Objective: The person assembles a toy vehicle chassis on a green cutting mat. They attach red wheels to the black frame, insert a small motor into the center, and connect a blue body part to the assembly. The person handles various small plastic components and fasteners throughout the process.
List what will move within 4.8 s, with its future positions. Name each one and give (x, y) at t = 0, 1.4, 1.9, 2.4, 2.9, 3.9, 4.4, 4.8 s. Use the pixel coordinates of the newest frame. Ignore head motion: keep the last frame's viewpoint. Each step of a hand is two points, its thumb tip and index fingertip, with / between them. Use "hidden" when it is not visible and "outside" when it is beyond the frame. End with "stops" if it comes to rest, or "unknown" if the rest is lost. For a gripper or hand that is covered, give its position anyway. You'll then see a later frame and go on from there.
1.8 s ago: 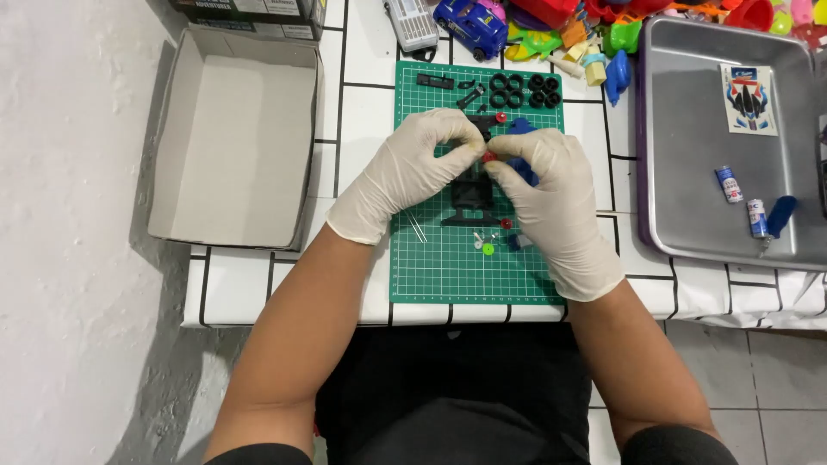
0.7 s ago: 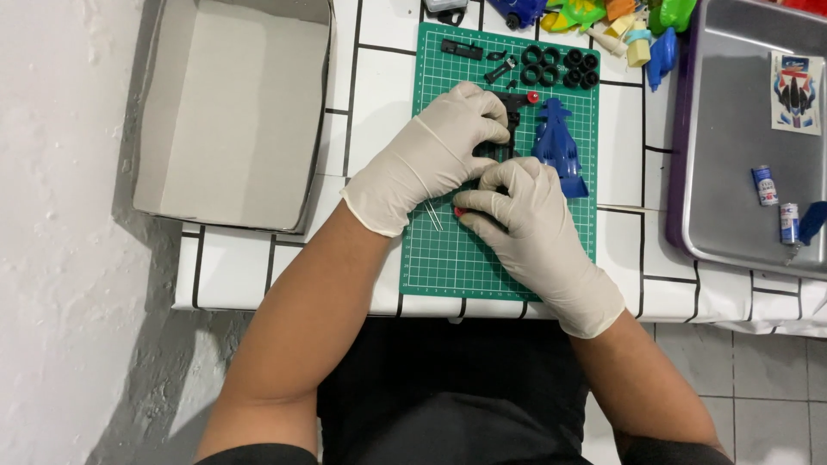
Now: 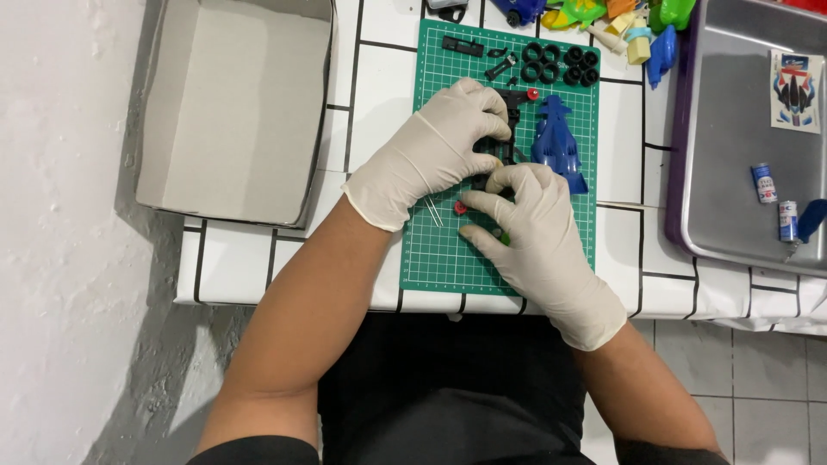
black toy car chassis: (501, 147) (525, 186) (525, 186) (525, 186) (525, 186) (501, 146) stops
tiny silver screw: hidden hidden (566, 138) (562, 135) (557, 149) (466, 202) stops
left hand: (498, 164)/(507, 140) (471, 44)/(481, 25) (566, 135)/(581, 116) (562, 128)/(561, 123) (564, 138)/(569, 128) (500, 154)/(501, 155) (492, 158)/(500, 152) (494, 159)/(503, 150)
right hand: (460, 225)/(465, 195) (445, 177)/(446, 176) (574, 140)/(559, 128) (576, 140)/(569, 127) (560, 149)/(562, 142) (466, 205)/(467, 204) (460, 202)/(460, 203) (460, 199)/(463, 203)

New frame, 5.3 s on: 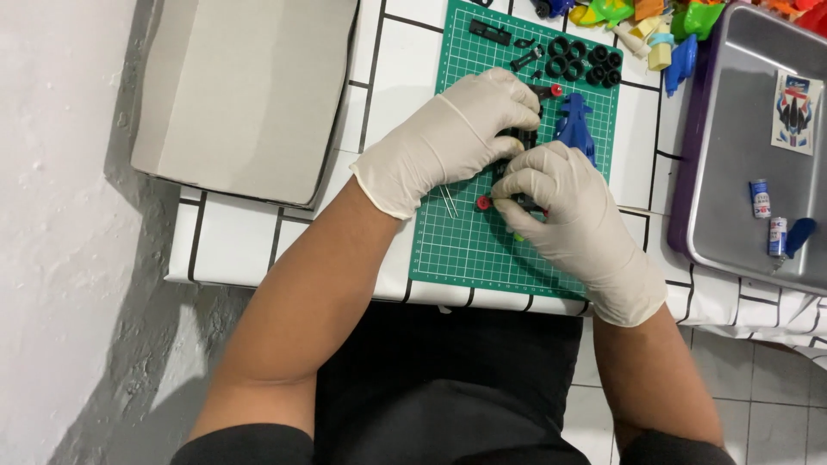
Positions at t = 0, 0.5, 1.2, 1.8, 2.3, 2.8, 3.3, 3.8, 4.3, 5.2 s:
left hand: (516, 146)/(531, 139) (487, 226)/(470, 195) (485, 193)/(482, 190) (491, 179)/(483, 177) (487, 179)/(480, 177) (484, 177)/(478, 178) (487, 198)/(482, 189) (485, 197)/(479, 191) (486, 196)/(482, 188) (478, 209)/(475, 204)
right hand: (497, 192)/(500, 196) (501, 202)/(503, 203) (499, 200)/(500, 193) (489, 197)/(496, 189) (493, 200)/(494, 193) (494, 205)/(495, 197) (491, 199)/(490, 193) (498, 199)/(500, 194) (491, 198)/(489, 187) (615, 204)/(632, 177)

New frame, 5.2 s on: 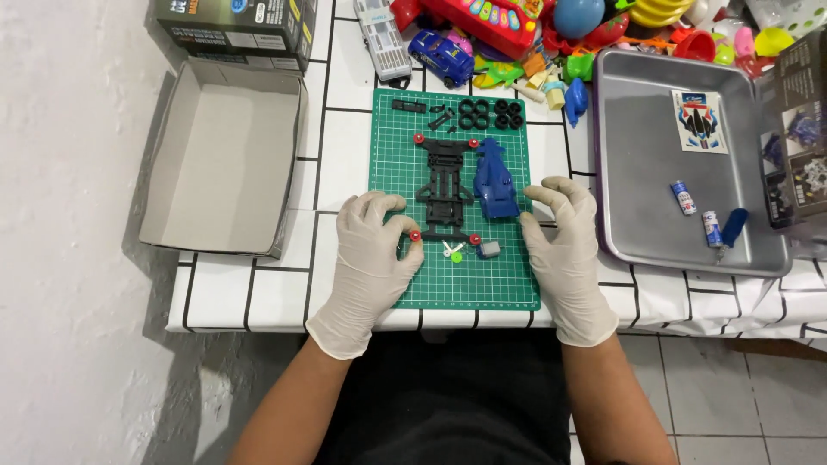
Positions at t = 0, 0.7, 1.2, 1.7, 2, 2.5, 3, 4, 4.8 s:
left hand: (416, 240)/(411, 236) (442, 237)/(440, 206) (439, 236)/(439, 208) (444, 180)/(434, 122) (446, 136)/(390, 36) (418, 123)/(391, 42) (410, 103)/(416, 71) (417, 87)/(423, 86) (454, 172)/(457, 127)
right hand: (523, 217)/(526, 192) (527, 220)/(529, 200) (528, 222)/(528, 202) (547, 218)/(547, 183) (530, 218)/(601, 155) (530, 108)/(596, 54) (552, 113)/(590, 57) (527, 116)/(529, 109) (467, 241)/(473, 230)

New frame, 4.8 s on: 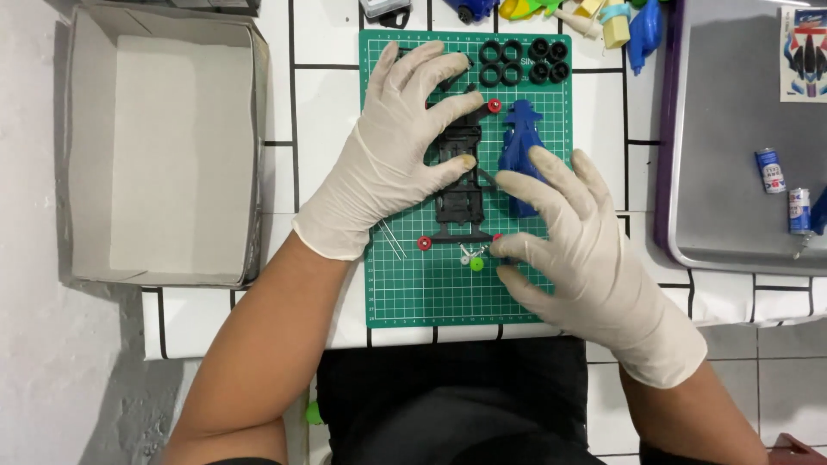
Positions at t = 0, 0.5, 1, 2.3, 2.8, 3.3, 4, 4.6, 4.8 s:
small metal contact strip: (479, 251) (479, 251) (487, 257) (473, 116) (471, 117) (468, 118) (465, 119) (470, 115) (472, 114)
left hand: (475, 160)/(481, 99) (465, 125)/(462, 78) (463, 125)/(461, 83) (467, 134)/(463, 93) (459, 111)/(463, 93) (470, 113)/(470, 103) stops
right hand: (494, 264)/(504, 254) (485, 255)/(507, 261) (492, 256)/(505, 267) (474, 119)/(482, 119) (482, 113)/(487, 84) (471, 115)/(475, 107) (467, 117)/(470, 117) (481, 109)/(485, 108) (488, 106)/(493, 103)

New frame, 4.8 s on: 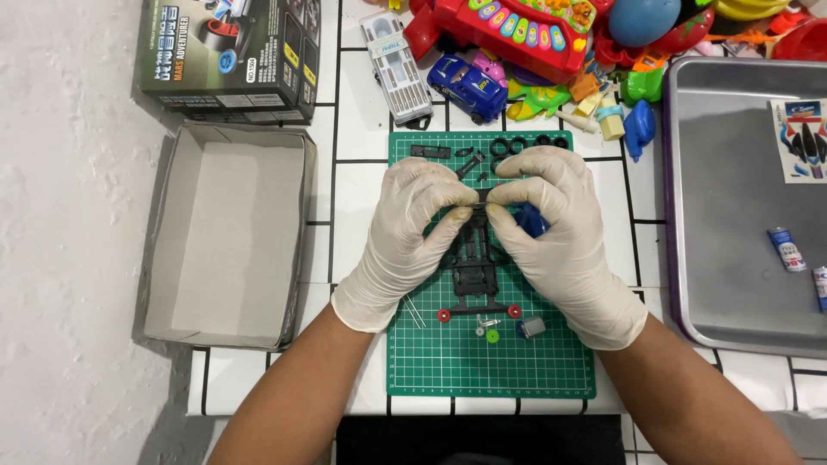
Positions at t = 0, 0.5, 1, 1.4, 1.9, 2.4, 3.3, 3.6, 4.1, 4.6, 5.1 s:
small metal contact strip: (478, 205) (472, 218) (466, 223) (467, 220) (467, 221) (468, 221) (473, 173) (469, 173) (470, 189) (469, 198) (472, 215)
left hand: (471, 203)/(475, 198) (451, 225)/(451, 197) (457, 235)/(455, 208) (458, 235)/(455, 215) (459, 235)/(457, 217) (457, 236)/(456, 220) (457, 190)/(460, 178) (468, 195)/(465, 176) (469, 193)/(462, 183) (470, 198)/(460, 197) (466, 245)/(451, 196)
right hand: (492, 198)/(495, 198) (482, 211)/(488, 213) (480, 216)/(484, 219) (481, 221)/(486, 221) (483, 227)/(483, 222) (497, 214)/(490, 209) (486, 177)/(486, 172) (471, 175)/(469, 165) (472, 189)/(473, 172) (467, 201)/(472, 189) (479, 216)/(477, 210)

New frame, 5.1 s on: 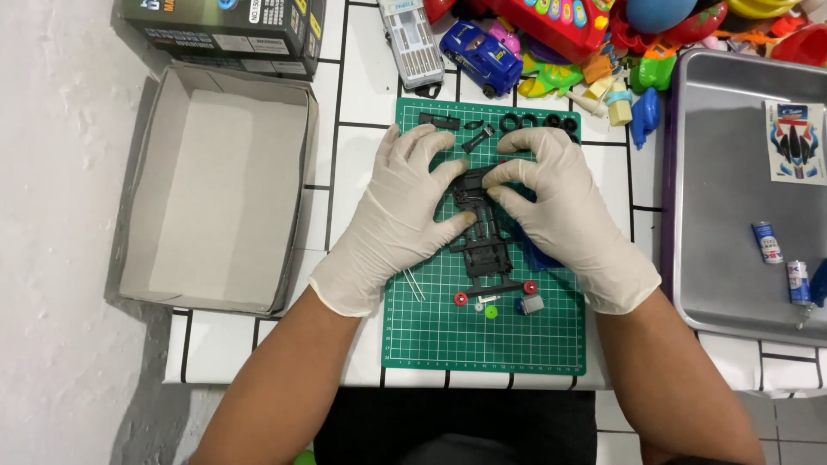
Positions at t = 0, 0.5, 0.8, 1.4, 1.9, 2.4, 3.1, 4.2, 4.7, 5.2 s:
black toy car chassis: (482, 230) (478, 232) (477, 232) (479, 231) (479, 232) (479, 232) (479, 234) (480, 211) stops
small red roller wheel: (460, 298) (449, 295) (447, 294) (448, 294) (448, 295) (447, 294) (449, 297) (441, 275) stops
left hand: (475, 219)/(463, 168) (472, 217)/(471, 166) (472, 216)/(471, 167) (473, 217)/(472, 161) (474, 215)/(471, 166) (474, 215)/(471, 166) (475, 216)/(472, 169) (459, 164)/(453, 152) (480, 176)/(480, 178) (475, 176)/(479, 175)
right hand: (492, 190)/(492, 183) (489, 193)/(489, 191) (491, 192)/(493, 191) (493, 195)/(497, 192) (492, 195)/(494, 193) (491, 195)/(494, 194) (490, 194)/(494, 193) (495, 175)/(497, 171) (492, 174)/(498, 175) (487, 167)/(492, 170)

